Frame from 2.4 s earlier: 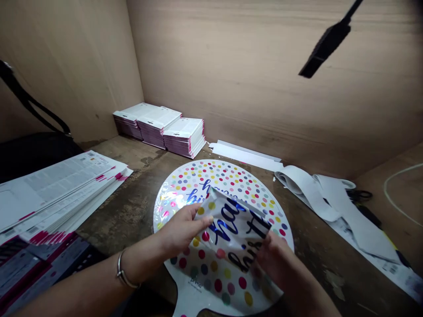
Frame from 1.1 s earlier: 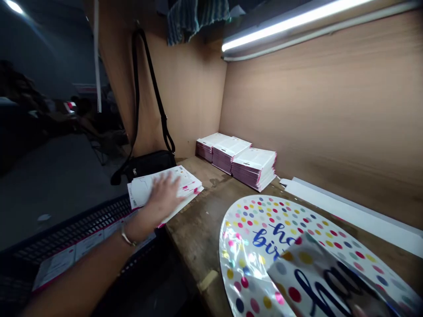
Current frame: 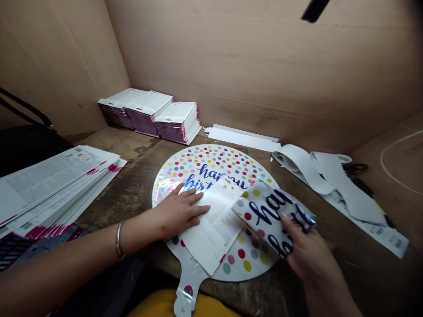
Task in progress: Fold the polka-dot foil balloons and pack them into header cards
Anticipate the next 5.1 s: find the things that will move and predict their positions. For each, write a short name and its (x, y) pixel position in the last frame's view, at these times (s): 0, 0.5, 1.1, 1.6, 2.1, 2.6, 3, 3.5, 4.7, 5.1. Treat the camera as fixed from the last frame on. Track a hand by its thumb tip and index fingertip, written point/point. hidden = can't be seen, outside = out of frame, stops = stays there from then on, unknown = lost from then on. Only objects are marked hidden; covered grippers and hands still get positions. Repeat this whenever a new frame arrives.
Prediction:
folded polka-dot foil balloon: (273, 217) (267, 223) (243, 230) (224, 223) (264, 236) (245, 230) hidden hidden hidden hidden
white printed header card: (213, 224) (217, 223) (214, 218) (212, 216) (222, 218) (224, 222) (227, 227) (222, 214) (216, 213) (217, 214)
left hand: (199, 220)/(211, 207) (205, 241)/(225, 205) (209, 252)/(220, 200) (209, 251)/(223, 197) (210, 247)/(225, 193) (209, 255)/(228, 199) (203, 241)/(226, 226) (208, 235)/(215, 217) unknown
right hand: (279, 211)/(281, 202) (275, 216)/(276, 206) (252, 219)/(248, 215) (239, 210)/(235, 205) (267, 223)/(262, 221) (246, 227)/(249, 236) (251, 233)/(240, 219) (233, 230)/(231, 235) (219, 233)/(212, 236) (222, 233)/(217, 237)

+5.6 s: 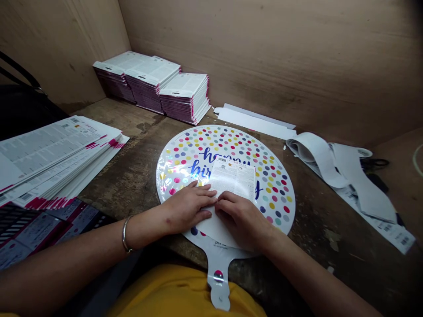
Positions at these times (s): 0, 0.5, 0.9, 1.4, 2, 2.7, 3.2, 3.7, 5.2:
white printed header card: (229, 201) (228, 204) (228, 200) (231, 195) (230, 190) (236, 183) (238, 184) (244, 191) hidden
left hand: (209, 214)/(219, 203) (209, 214)/(219, 201) (209, 210)/(218, 198) (219, 236)/(225, 221) (217, 209)/(217, 200) (233, 207)/(227, 186) (238, 206)/(235, 195) (237, 209)/(233, 200) (202, 172)/(214, 154)
right hand: (218, 211)/(212, 214) (239, 211)/(232, 199) (305, 260)/(296, 245) (237, 242)/(238, 213) (243, 215)/(251, 216) (267, 203)/(262, 209) (253, 218)/(247, 201) (267, 242)/(263, 249) (239, 211)/(232, 197)

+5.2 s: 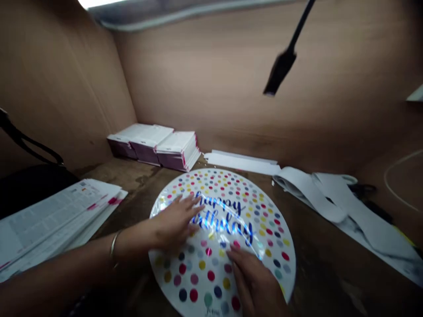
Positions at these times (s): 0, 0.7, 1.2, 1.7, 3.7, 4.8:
polka-dot happy birthday foil balloon: (221, 225) (233, 225) (234, 225) (235, 224) hidden (236, 230)
left hand: (193, 225)/(204, 204) (210, 296)/(216, 295) (217, 283)/(224, 288) (225, 249)/(224, 254) (224, 236)/(218, 200) (183, 234)/(193, 225)
right hand: (234, 271)/(226, 251) (255, 280)/(252, 254) (255, 310)/(244, 303) outside/(238, 307) unknown

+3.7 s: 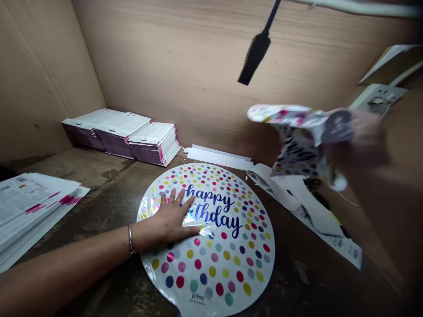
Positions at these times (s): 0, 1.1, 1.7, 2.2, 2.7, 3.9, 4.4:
polka-dot happy birthday foil balloon: hidden (210, 221) (208, 219) (206, 218) (207, 200) (206, 202) (207, 204)
left hand: (198, 228)/(194, 193) (155, 230)/(167, 220) (141, 235)/(161, 225) (152, 223)/(164, 221) (166, 196)/(159, 199) (163, 195)/(166, 186) (212, 248)/(217, 222)

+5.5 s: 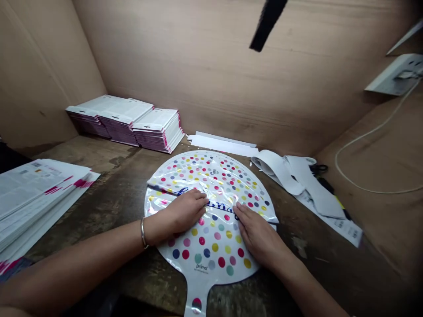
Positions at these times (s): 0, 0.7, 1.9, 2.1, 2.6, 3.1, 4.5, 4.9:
polka-dot happy birthday foil balloon: (213, 194) (221, 203) (206, 208) (204, 200) (199, 197) (198, 208) (203, 207) (204, 209)
left hand: (205, 208)/(211, 201) (208, 219)/(215, 217) (167, 202)/(168, 206) (165, 202)/(166, 199) (160, 220)/(163, 208) (160, 232)/(172, 221) unknown
right hand: (242, 224)/(234, 206) (232, 272)/(222, 252) (237, 206)/(234, 210) (233, 202)/(233, 206) (233, 203)/(238, 212) (232, 207)/(238, 216) (234, 223)/(238, 203) (244, 223)/(247, 205)

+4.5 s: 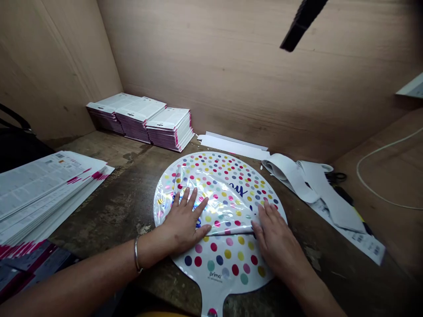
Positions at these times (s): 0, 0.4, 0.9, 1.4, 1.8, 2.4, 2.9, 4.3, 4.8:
polka-dot happy birthday foil balloon: (211, 207) (213, 209) (205, 208) (205, 209) (205, 204) (225, 187) (212, 225) (210, 208) (215, 213)
right hand: (243, 225)/(248, 205) (254, 227)/(258, 209) (212, 217)/(208, 201) (211, 217)/(207, 201) (214, 219)/(211, 200) (255, 201)/(244, 195) (244, 246)/(232, 237) (239, 211)/(239, 218) (236, 212)/(238, 220)

